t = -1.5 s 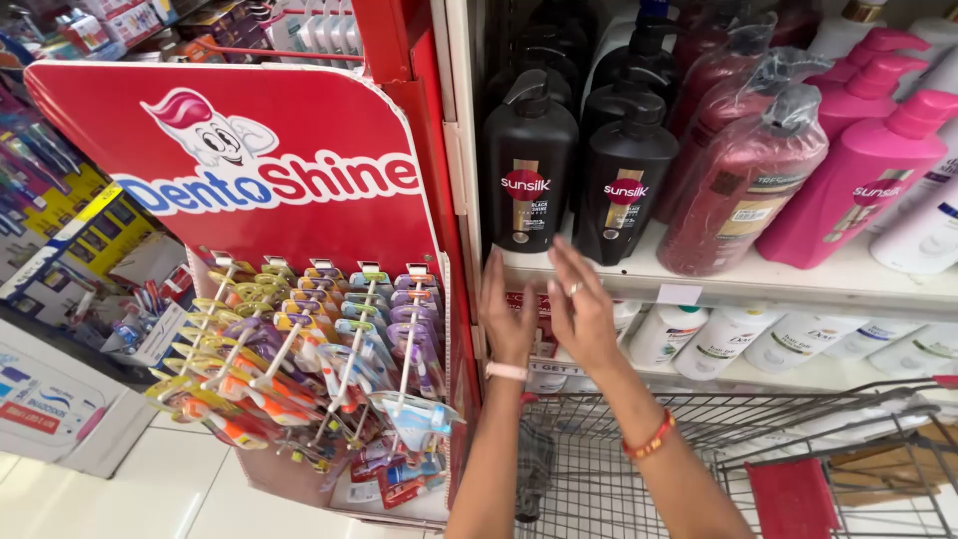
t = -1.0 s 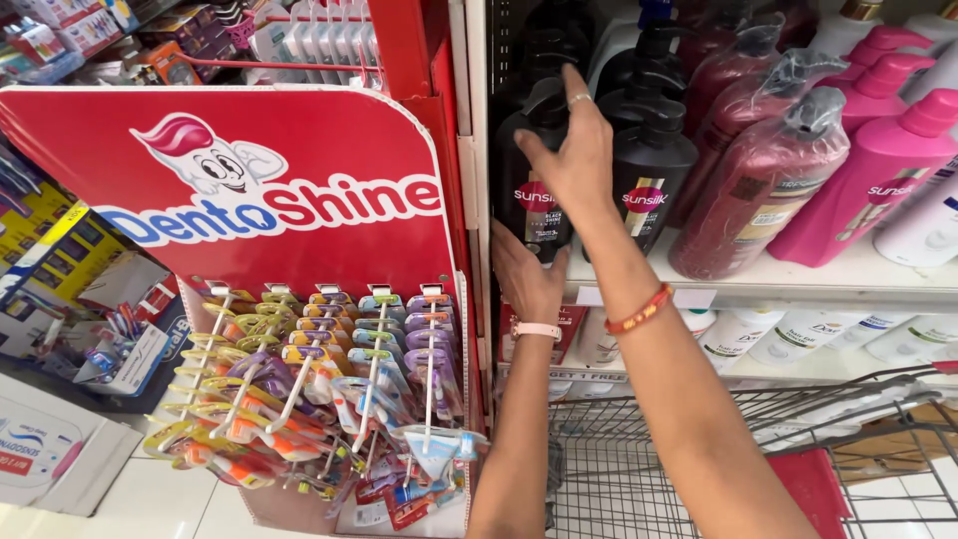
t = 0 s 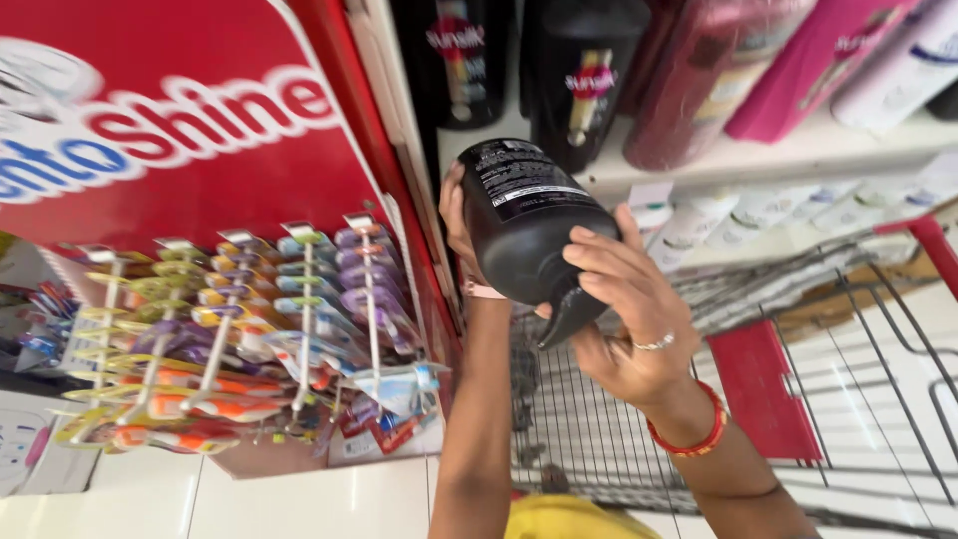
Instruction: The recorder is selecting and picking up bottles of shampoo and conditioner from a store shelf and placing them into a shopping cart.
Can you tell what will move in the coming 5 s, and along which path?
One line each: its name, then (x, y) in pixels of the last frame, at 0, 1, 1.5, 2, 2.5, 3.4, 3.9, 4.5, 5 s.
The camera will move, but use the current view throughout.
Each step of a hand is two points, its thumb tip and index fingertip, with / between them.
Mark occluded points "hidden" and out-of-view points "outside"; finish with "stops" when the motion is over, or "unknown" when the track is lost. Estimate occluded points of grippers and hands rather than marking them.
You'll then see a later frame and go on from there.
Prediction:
large black Sunsilk pump bottle: (531, 225) (628, 379) (662, 367) (669, 370) (674, 352) stops
large black Sunsilk pump bottle: (457, 52) (457, 52) (457, 52) (457, 52) (457, 52) (457, 52) (457, 52) (472, 45) (471, 70)
left hand: (516, 203)/(455, 189) (631, 396)/(613, 351) (668, 368)/(654, 340) (671, 370)/(663, 341) (647, 330)/(646, 306) (508, 213)/(498, 179) (500, 138)/(440, 100) (520, 122)/(436, 95) (526, 123)/(441, 97)
right hand: (539, 306)/(589, 276) (660, 375)/(659, 346) (693, 358)/(693, 334) (702, 361)/(696, 337) (663, 334)/(661, 317) (528, 218)/(519, 191) (494, 80)/(502, 15) outside (459, 77)/(484, 37)

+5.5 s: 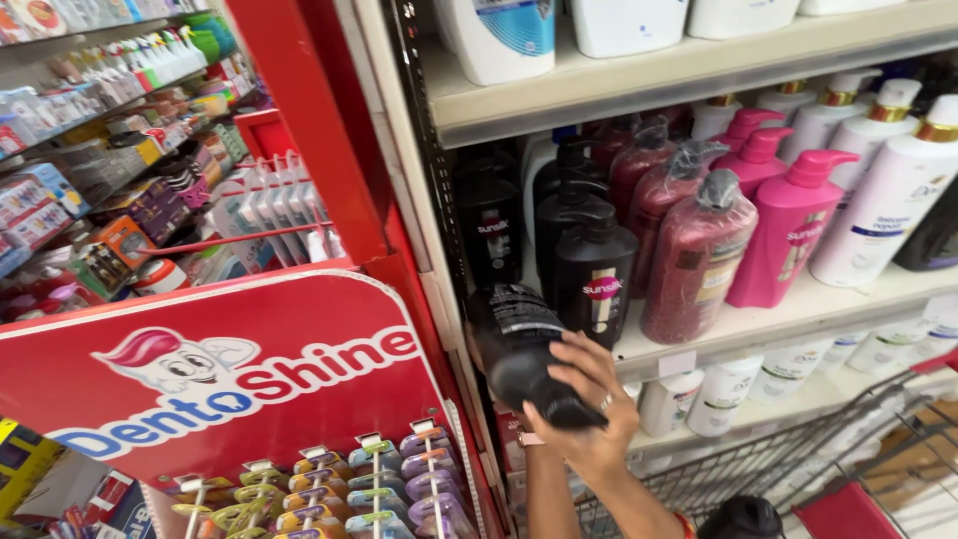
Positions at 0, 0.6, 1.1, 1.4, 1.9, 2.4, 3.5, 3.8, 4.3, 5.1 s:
large black Sunsilk pump bottle: (531, 356) (649, 476) outside outside outside outside outside stops
tapered black Sunsilk pump bottle: (489, 225) (489, 225) (489, 225) (489, 225) (489, 225) (489, 225) (489, 225) (489, 225) (489, 225) (468, 257)
left hand: (533, 318)/(470, 310) (620, 436)/(585, 414) outside/(707, 505) outside outside (777, 536)/(770, 535) (654, 491)/(650, 481) (586, 437)/(579, 420) (523, 341)/(499, 325) (525, 298)/(477, 268)
right hand: (528, 404)/(549, 373) outside outside outside outside/(810, 534) outside/(825, 525) (678, 500)/(676, 477) (606, 450)/(599, 430) (535, 337)/(526, 321) (473, 214)/(505, 164)

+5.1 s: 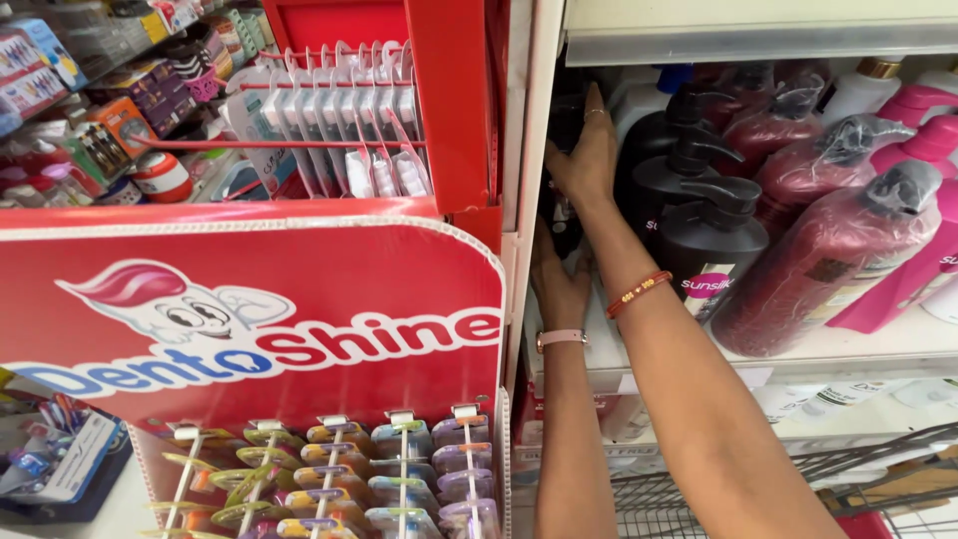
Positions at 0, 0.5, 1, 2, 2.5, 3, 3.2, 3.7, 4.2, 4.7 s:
tapered black Sunsilk pump bottle: (560, 195) (557, 224) (564, 264) (681, 497) outside outside (724, 525) (724, 526) (711, 520) (711, 520)
left hand: (584, 257)/(533, 212) (595, 244)/(531, 218) (574, 265)/(565, 250) (771, 513)/(721, 491) outside/(751, 532) outside/(738, 512) outside/(734, 506) (742, 533)/(735, 488) outside/(736, 507) (707, 470)/(709, 443)
right hand: (543, 141)/(600, 80) (548, 224)/(578, 185) (578, 296)/(610, 270) outside outside (771, 528)/(774, 506) (771, 516)/(775, 494) (767, 516)/(774, 492) (762, 526)/(782, 501) (720, 464)/(726, 443)

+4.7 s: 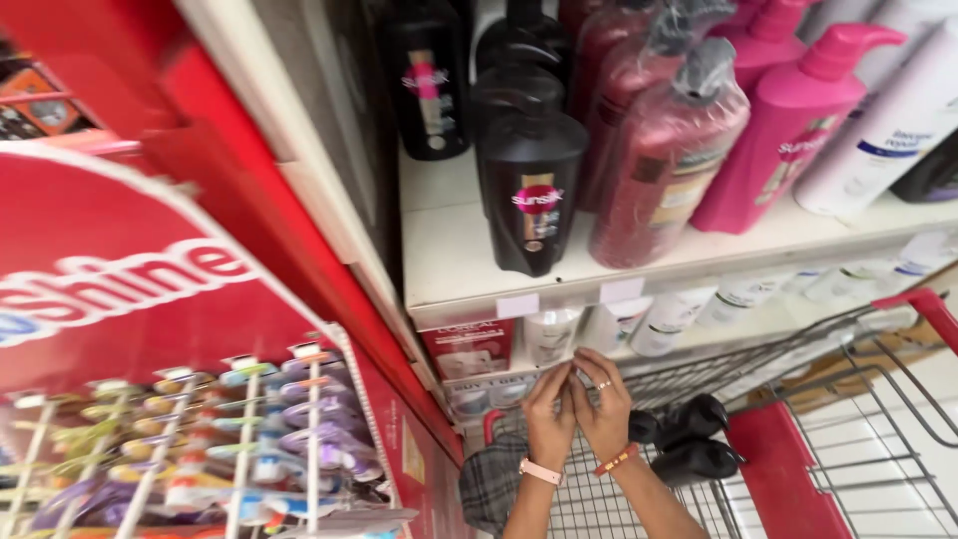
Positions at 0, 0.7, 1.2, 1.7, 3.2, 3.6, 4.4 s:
tapered black Sunsilk pump bottle: (531, 187) (541, 201) (534, 209) (547, 293) (653, 450) (651, 448) (646, 457)
left hand: (568, 385)/(568, 361) (555, 267)/(481, 203) (559, 270)/(494, 212) (541, 270)/(511, 235) (656, 460)/(639, 431) (632, 464)/(626, 432) (602, 431)/(602, 410)
right hand: (575, 378)/(577, 358) (511, 163)/(571, 96) (505, 180)/(524, 133) (538, 375)/(554, 350) (651, 450)/(668, 432) (652, 452)/(672, 422) (609, 439)/(619, 419)

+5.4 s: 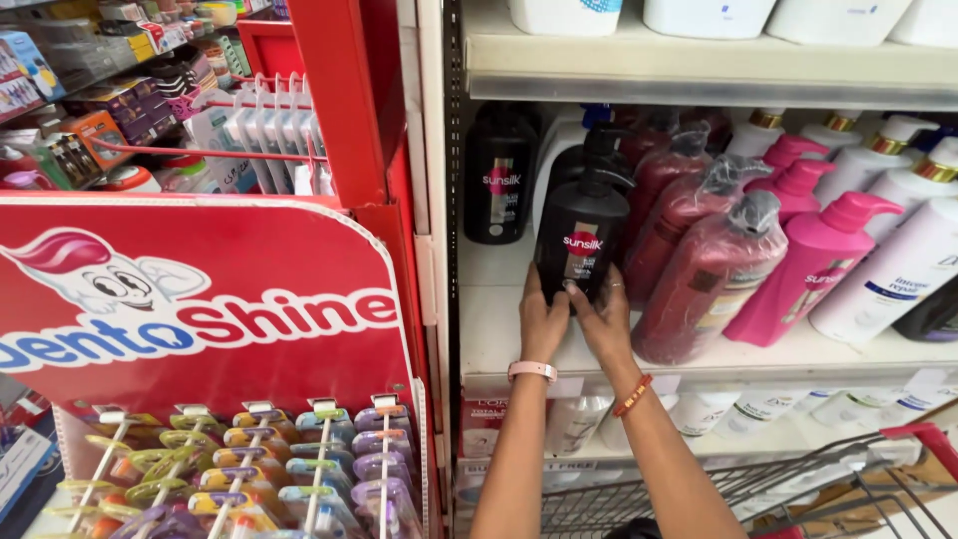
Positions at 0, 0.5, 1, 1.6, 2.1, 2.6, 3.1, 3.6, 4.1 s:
tapered black Sunsilk pump bottle: (581, 232) (582, 256) (577, 303) outside outside outside (604, 527) stops
left hand: (562, 292)/(538, 257) (545, 290)/(538, 280) (584, 340)/(563, 321) outside/(650, 513) outside outside/(611, 500) outside/(614, 508) (592, 470)/(597, 435) (561, 346)/(563, 309)
right hand: (572, 287)/(600, 257) (565, 292)/(592, 265) (592, 351)/(621, 306) outside outside outside/(639, 515) (611, 531)/(607, 523) (599, 465)/(594, 440) (573, 340)/(574, 310)

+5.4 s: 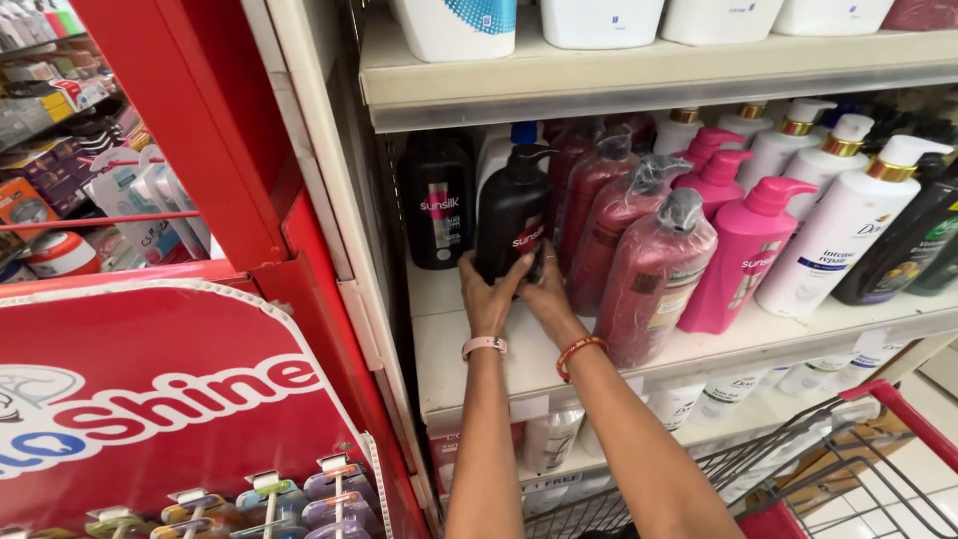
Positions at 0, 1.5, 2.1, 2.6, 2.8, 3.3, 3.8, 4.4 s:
large black Sunsilk pump bottle: (512, 222) outside outside outside outside outside outside outside
left hand: (527, 255)/(482, 247) outside/(682, 525) outside outside outside outside outside (657, 343)/(632, 312)
right hand: (510, 281)/(542, 233) outside outside outside outside outside outside/(756, 538) (699, 350)/(727, 321)

